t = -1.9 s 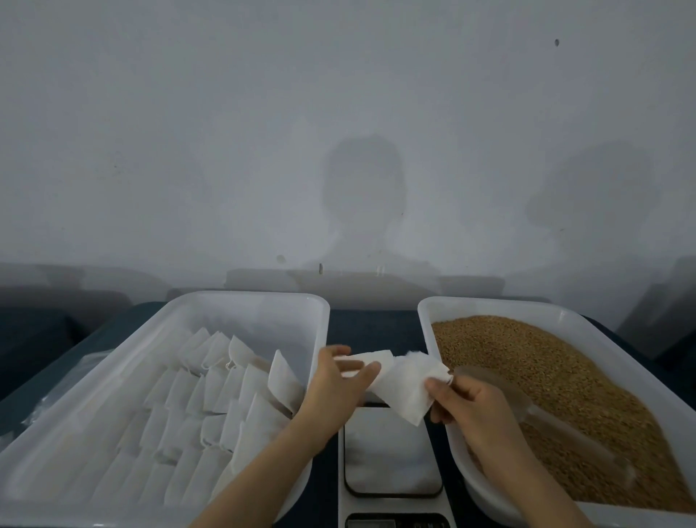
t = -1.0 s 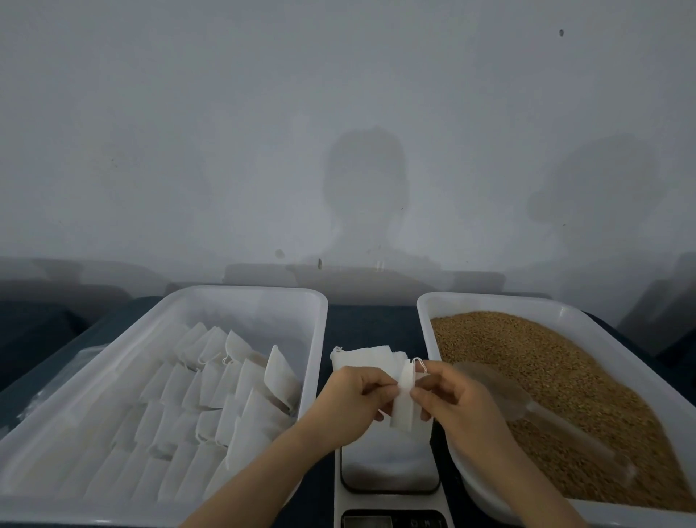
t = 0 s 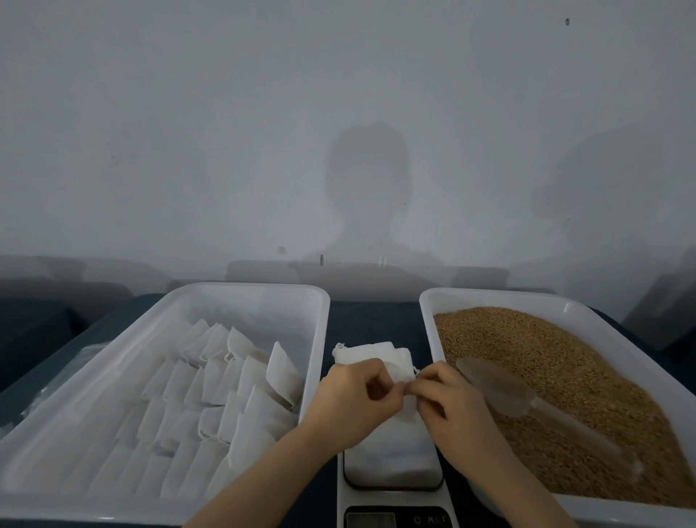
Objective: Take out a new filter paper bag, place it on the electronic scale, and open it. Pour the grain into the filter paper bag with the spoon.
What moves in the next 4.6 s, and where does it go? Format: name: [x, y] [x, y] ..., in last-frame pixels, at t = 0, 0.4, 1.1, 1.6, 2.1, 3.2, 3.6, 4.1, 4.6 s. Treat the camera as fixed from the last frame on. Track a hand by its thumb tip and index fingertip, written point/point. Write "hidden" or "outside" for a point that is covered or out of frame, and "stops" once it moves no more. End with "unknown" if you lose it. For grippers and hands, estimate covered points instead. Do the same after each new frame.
white filter paper bag: [403, 394] [405, 392] [400, 398] [400, 402] [397, 407] [396, 409] [398, 411] [400, 411] [390, 430]
clear plastic scoop: [537, 408] [537, 408] [537, 408] [529, 401] [664, 391] [601, 388] [604, 390] [493, 384] [471, 383]
left hand: [406, 386]/[392, 397] [429, 426]/[421, 357] [421, 413]/[407, 375] [421, 426]/[410, 374] [418, 427]/[407, 374] [417, 428]/[408, 375] [418, 435]/[411, 377] [421, 435]/[415, 380] [425, 427]/[413, 384]
right hand: [413, 397]/[397, 396] [408, 389]/[428, 418] [426, 373]/[410, 376] [537, 414]/[543, 409] [688, 389]/[692, 372] [621, 400]/[616, 383] [640, 415]/[629, 388] [516, 391]/[497, 376] [485, 380]/[490, 381]

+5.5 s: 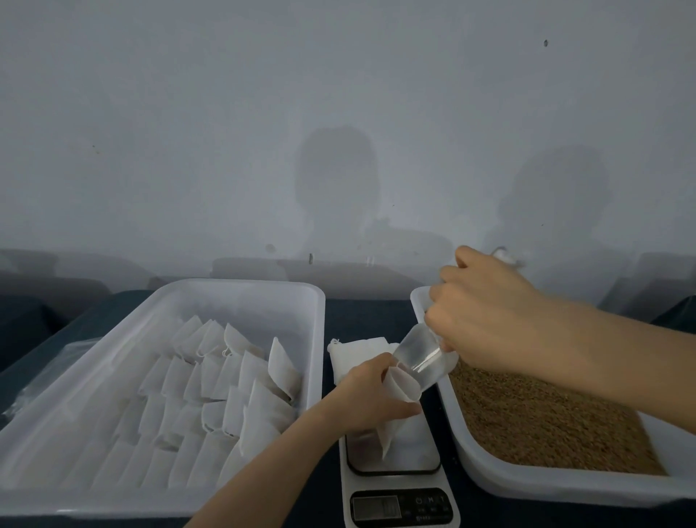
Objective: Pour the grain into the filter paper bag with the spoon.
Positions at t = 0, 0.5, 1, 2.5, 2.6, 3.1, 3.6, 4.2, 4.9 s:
clear plastic scoop: [433, 348] [565, 336] [612, 390] [547, 394] [550, 395] [549, 391] [492, 363] [471, 360] [458, 355]
right hand: [446, 313]/[457, 328] [602, 320]/[613, 317] [641, 391]/[633, 375] [561, 400]/[550, 384] [567, 404]/[557, 388] [565, 403]/[551, 382] [507, 366]/[490, 342] [484, 347]/[469, 331] [468, 333]/[450, 312]

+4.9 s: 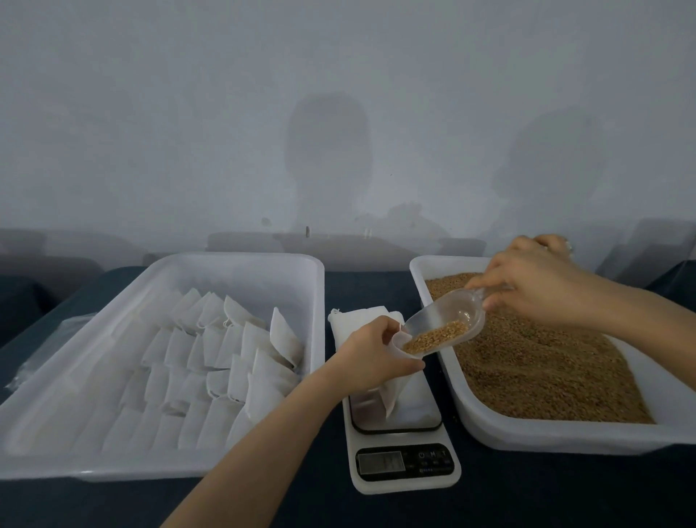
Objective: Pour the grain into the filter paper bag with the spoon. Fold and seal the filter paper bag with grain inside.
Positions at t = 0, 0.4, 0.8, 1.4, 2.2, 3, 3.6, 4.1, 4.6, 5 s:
white filter paper bag: [395, 379] [397, 377] [397, 376] [399, 372] [401, 361] [394, 338] [400, 359] stops
clear plastic scoop: [461, 316] [455, 309] [439, 306] [445, 308] [515, 340] [529, 360] stops
left hand: [423, 361]/[406, 332] [424, 362]/[405, 330] [423, 360]/[406, 329] [382, 355]/[400, 334] [383, 334]/[393, 335] [365, 325]/[373, 324] [375, 333]/[375, 337] [375, 339]/[373, 338] [372, 342]/[374, 337] [371, 347]/[374, 337]
right hand: [470, 296]/[452, 276] [461, 293]/[444, 279] [480, 274]/[452, 275] [496, 277]/[455, 276] [524, 339]/[525, 353] [418, 321]/[413, 322] [420, 336]/[416, 337] stops

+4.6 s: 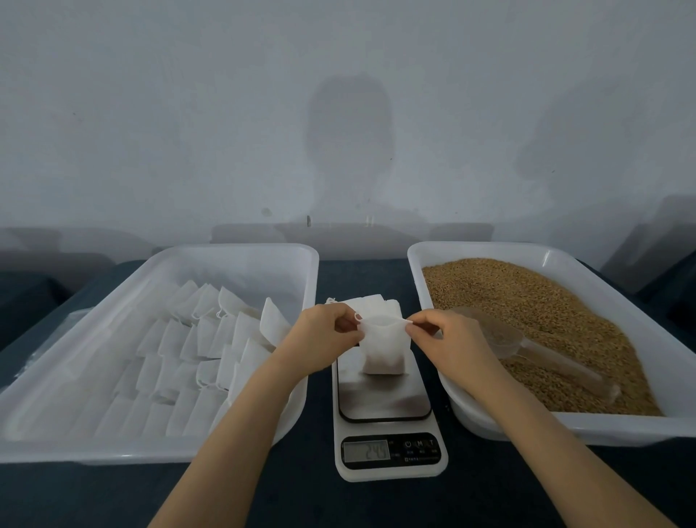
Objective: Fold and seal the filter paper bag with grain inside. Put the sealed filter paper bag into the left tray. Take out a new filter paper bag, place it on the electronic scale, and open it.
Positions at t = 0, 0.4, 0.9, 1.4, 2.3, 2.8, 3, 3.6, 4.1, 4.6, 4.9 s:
white filter paper bag: [384, 346] [384, 346] [384, 346] [381, 345] [245, 293] [247, 299] stops
white filter paper bag: hidden hidden hidden hidden [369, 295] [369, 295] [374, 297] [363, 252] [382, 270] [390, 308] [393, 320]
left hand: [360, 331]/[362, 325] [359, 336]/[361, 326] [358, 336]/[361, 326] [392, 356]/[379, 316] [235, 309]/[232, 313] [367, 313]/[360, 306] [358, 331]/[357, 319] [332, 265]/[338, 272] [367, 302]/[374, 290] [399, 326]/[400, 320] [401, 329]/[404, 332]
right hand: [406, 324]/[401, 321] [407, 325]/[403, 322] [406, 324]/[402, 324] [396, 332]/[390, 330] [429, 299]/[417, 292] [454, 292]/[441, 284] [453, 293]/[441, 285] [446, 297]/[435, 288] [401, 309]/[392, 314] [396, 317]/[395, 331] [394, 322]/[397, 338]

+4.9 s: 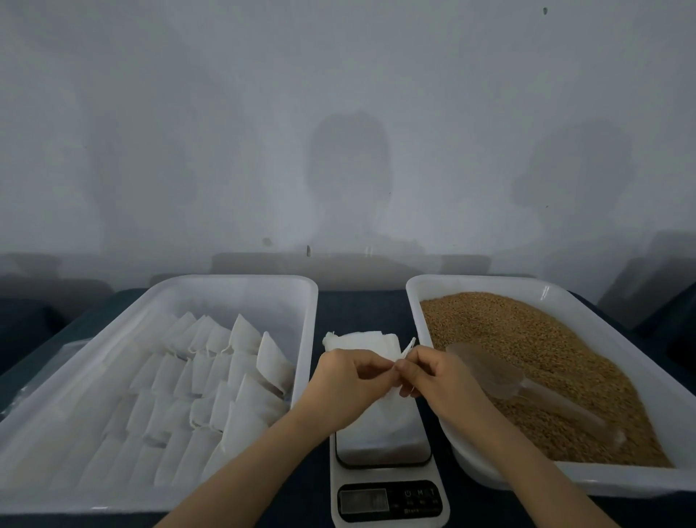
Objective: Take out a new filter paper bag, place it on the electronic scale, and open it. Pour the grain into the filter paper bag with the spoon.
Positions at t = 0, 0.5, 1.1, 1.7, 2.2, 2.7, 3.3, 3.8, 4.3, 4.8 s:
clear plastic scoop: [527, 388] [527, 388] [527, 388] [527, 388] [513, 378] [564, 349] [566, 372] [552, 372] [555, 367] [468, 352]
white filter paper bag: [394, 381] [387, 351] [394, 370] [388, 384] [374, 376] [380, 376] [383, 376] [382, 381] [380, 386] [366, 397]
left hand: [400, 370]/[403, 373] [385, 356]/[378, 362] [399, 400]/[391, 331] [412, 404]/[403, 358] [410, 401]/[396, 361] [406, 393]/[396, 352] [403, 391]/[394, 346] [403, 394]/[396, 351] [409, 402]/[400, 349] [411, 409]/[397, 358]
right hand: [393, 361]/[396, 378] [407, 359]/[398, 364] [403, 367]/[400, 385] [393, 378]/[387, 385] [516, 376]/[526, 357] [600, 360]/[586, 348] [587, 366]/[558, 346] [577, 381]/[556, 360] [587, 382]/[567, 359] [507, 349]/[479, 327]

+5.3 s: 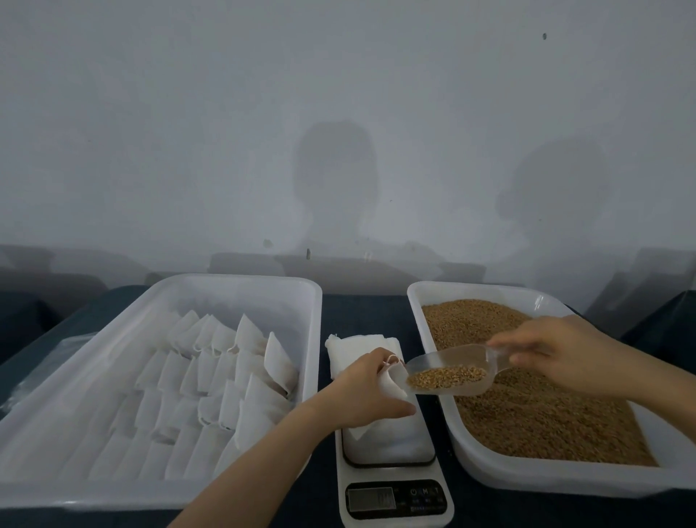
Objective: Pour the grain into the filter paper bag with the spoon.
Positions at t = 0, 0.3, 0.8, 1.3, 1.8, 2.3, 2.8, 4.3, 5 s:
clear plastic scoop: [476, 365] [462, 367] [457, 363] [454, 348] [423, 341] [450, 310] [566, 368] [519, 361] [446, 348]
left hand: [417, 406]/[404, 364] [420, 413]/[408, 373] [422, 408]/[410, 371] [434, 399]/[419, 365] [418, 398]/[400, 361] [406, 395]/[394, 362] [408, 394]/[395, 362] [409, 393]/[396, 359] [410, 393]/[399, 354]
right hand: [504, 361]/[476, 346] [489, 357]/[462, 345] [474, 346]/[451, 343] [475, 317]/[449, 323] [440, 302]/[440, 319] [488, 295]/[457, 288] [578, 359]/[545, 342] [547, 366]/[524, 343] [466, 320]/[442, 315]

